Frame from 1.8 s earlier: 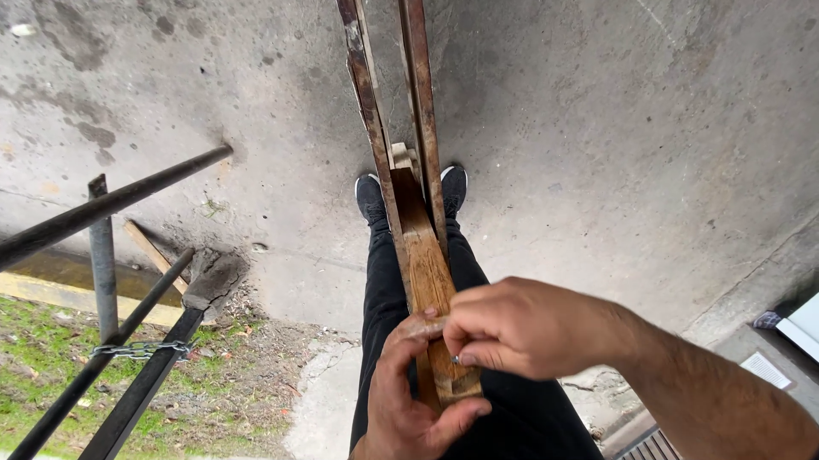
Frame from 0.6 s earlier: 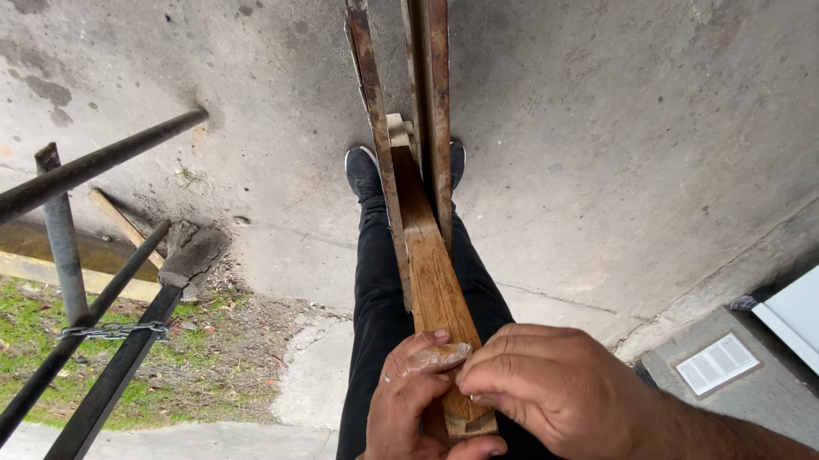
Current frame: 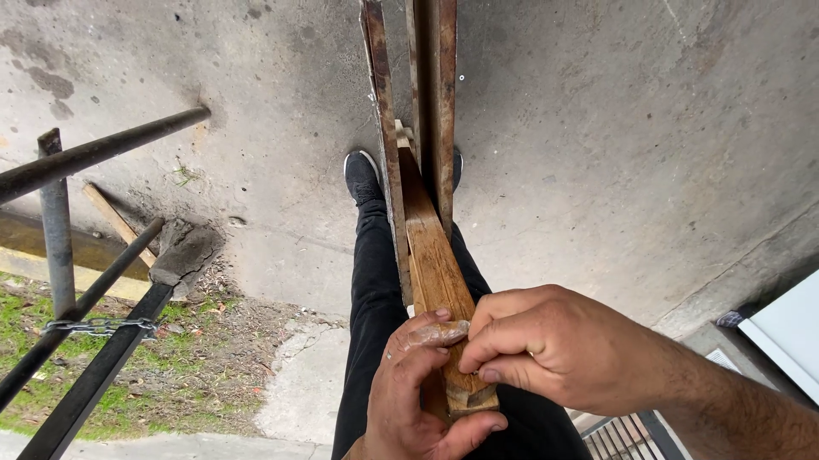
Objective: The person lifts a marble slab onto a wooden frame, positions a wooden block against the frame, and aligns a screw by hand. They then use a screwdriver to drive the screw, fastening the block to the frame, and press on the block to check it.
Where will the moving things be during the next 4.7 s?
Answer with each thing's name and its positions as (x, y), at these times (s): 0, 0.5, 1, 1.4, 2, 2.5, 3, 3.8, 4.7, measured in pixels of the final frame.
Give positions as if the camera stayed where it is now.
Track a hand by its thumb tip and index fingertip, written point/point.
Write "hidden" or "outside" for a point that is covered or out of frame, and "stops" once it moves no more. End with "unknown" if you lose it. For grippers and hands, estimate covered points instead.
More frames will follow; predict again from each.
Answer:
folded wooden frame with dark marble panels: (417, 172) (416, 186) (413, 193) (408, 194) (405, 197) (402, 201) (407, 197) (412, 194) (410, 186)
left hand: (504, 427)/(446, 349) (504, 428)/(448, 351) (496, 425)/(441, 351) stops
right hand: (483, 379)/(474, 367) (484, 370)/(473, 363) (481, 372)/(471, 361) (471, 371)/(471, 363) (460, 382)/(476, 365) (480, 367)/(475, 360) (488, 370)/(476, 364) (462, 371)/(465, 364) (468, 372)/(472, 365)

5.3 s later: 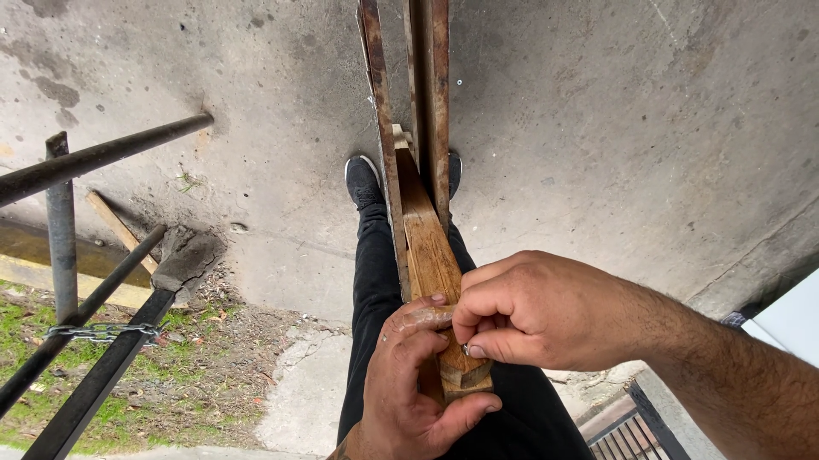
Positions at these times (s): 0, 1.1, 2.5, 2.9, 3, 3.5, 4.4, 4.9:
folded wooden frame with dark marble panels: (415, 172) (419, 149) hidden hidden hidden (511, 224) (536, 254) (543, 273)
small metal screw fastener: (466, 349) (448, 350) hidden hidden hidden hidden hidden hidden
left hand: (499, 404)/(448, 335) (477, 385)/(441, 327) unknown
right hand: (470, 350)/(470, 341) (463, 355)/(469, 336) (477, 96)/(475, 89) (461, 85)/(463, 86) (460, 84)/(461, 84) (466, 71)/(467, 71) unknown

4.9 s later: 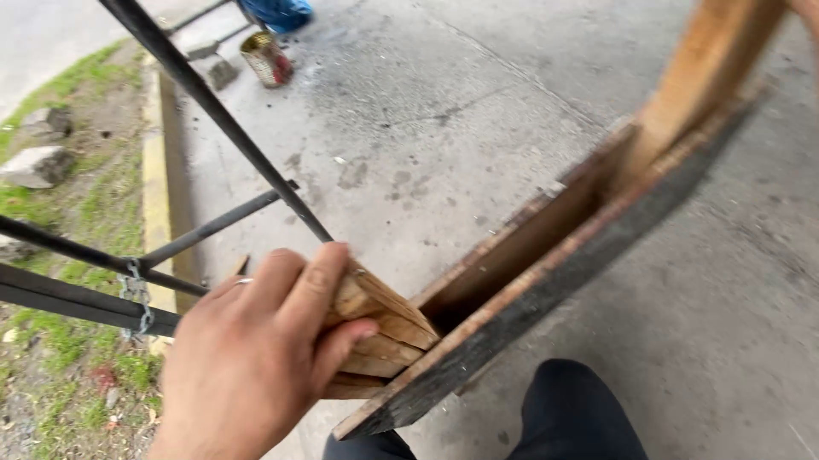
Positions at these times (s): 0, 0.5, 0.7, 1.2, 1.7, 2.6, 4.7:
folded wooden frame with dark marble panels: (537, 256) (651, 270) (686, 288) (669, 297) (683, 304) (676, 290) hidden
small metal washer: hidden hidden (474, 268) (420, 258) hidden hidden hidden
left hand: (365, 320)/(330, 244) (428, 314)/(410, 234) (436, 324)/(411, 233) (443, 326)/(422, 232) (447, 331)/(439, 253) (426, 325)/(413, 267) unknown

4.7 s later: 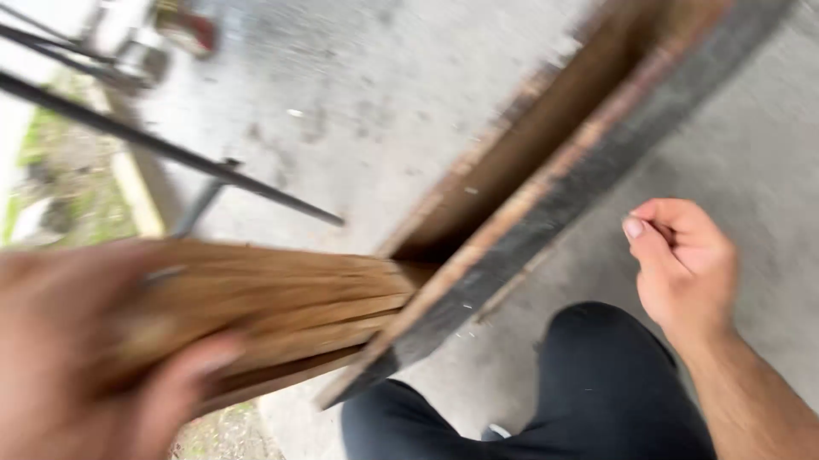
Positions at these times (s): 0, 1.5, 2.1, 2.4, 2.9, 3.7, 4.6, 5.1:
folded wooden frame with dark marble panels: hidden (468, 137) (522, 137) (521, 141) (407, 156) (533, 157) (560, 155) (559, 153)
small metal screw fastener: hidden hidden hidden hidden (398, 204) (240, 253) (179, 314) (185, 311)
right hand: (627, 228)/(628, 226) (243, 252)/(227, 252) (302, 228)/(259, 209) (368, 186)/(340, 184) (402, 201)/(384, 190) (244, 272)/(225, 240) (198, 311)/(192, 285) (194, 312)/(186, 287)

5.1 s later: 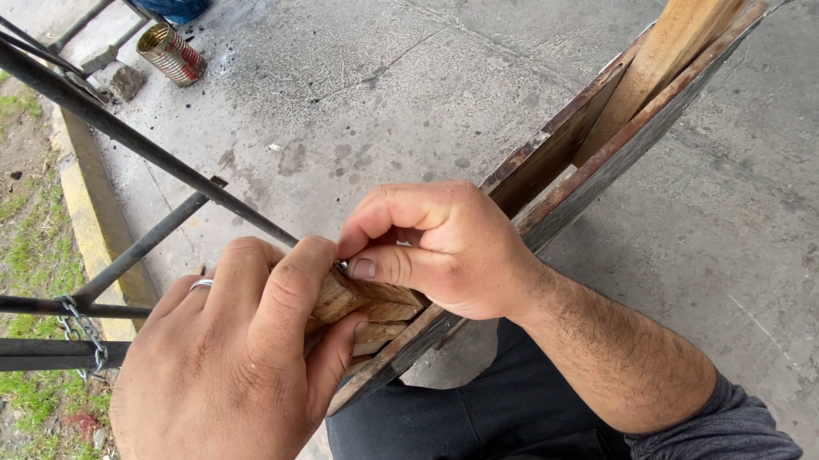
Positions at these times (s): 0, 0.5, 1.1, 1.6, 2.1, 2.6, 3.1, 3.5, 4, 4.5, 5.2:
folded wooden frame with dark marble panels: (548, 198) (532, 198) (493, 196) (507, 194) (519, 194) (526, 201) (527, 202) (526, 203) (530, 205) stops
small metal screw fastener: (343, 266) (344, 263) (363, 263) (362, 269) (354, 270) (344, 267) (341, 272) stops
left hand: (348, 336)/(322, 252) (344, 348)/(320, 250) (363, 330)/(333, 241) (368, 342)/(331, 244) (356, 353)/(303, 247) (344, 349)/(297, 243) (341, 348)/(292, 247) (340, 348)/(290, 249) stops
right hand: (351, 265)/(343, 252) (349, 269)/(347, 252) (363, 258)/(363, 250) (363, 265)/(363, 251) (357, 268)/(357, 251) (350, 266)/(349, 252) (346, 277)/(345, 255) (344, 274)/(347, 256) (344, 271)/(344, 253) (344, 271)/(344, 253) (349, 280)/(350, 264)

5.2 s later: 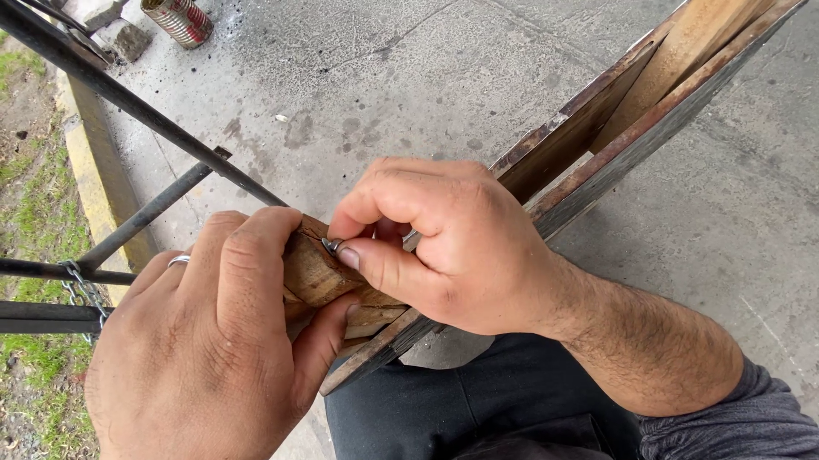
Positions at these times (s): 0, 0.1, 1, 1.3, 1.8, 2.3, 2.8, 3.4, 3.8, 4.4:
folded wooden frame with dark marble panels: (553, 183) (554, 183) (560, 183) (558, 182) (560, 183) (561, 184) (547, 192) (435, 132) (497, 89) (469, 68)
left hand: (338, 320)/(283, 222) (339, 319)/(283, 222) (340, 316)/(285, 221) (339, 312)/(285, 221) (338, 315)/(282, 222) (339, 310)/(282, 221) (321, 347)/(299, 214) (252, 337)/(248, 244) (210, 286)/(242, 242) (245, 237)/(257, 210)
right hand: (346, 254)/(348, 235) (346, 254)/(349, 237) (345, 245)/(352, 238) (347, 253)/(341, 233) (335, 258)/(348, 241) (374, 238)/(340, 228) (330, 242)/(342, 226) (286, 337)/(268, 225) (253, 337)/(253, 204) unknown

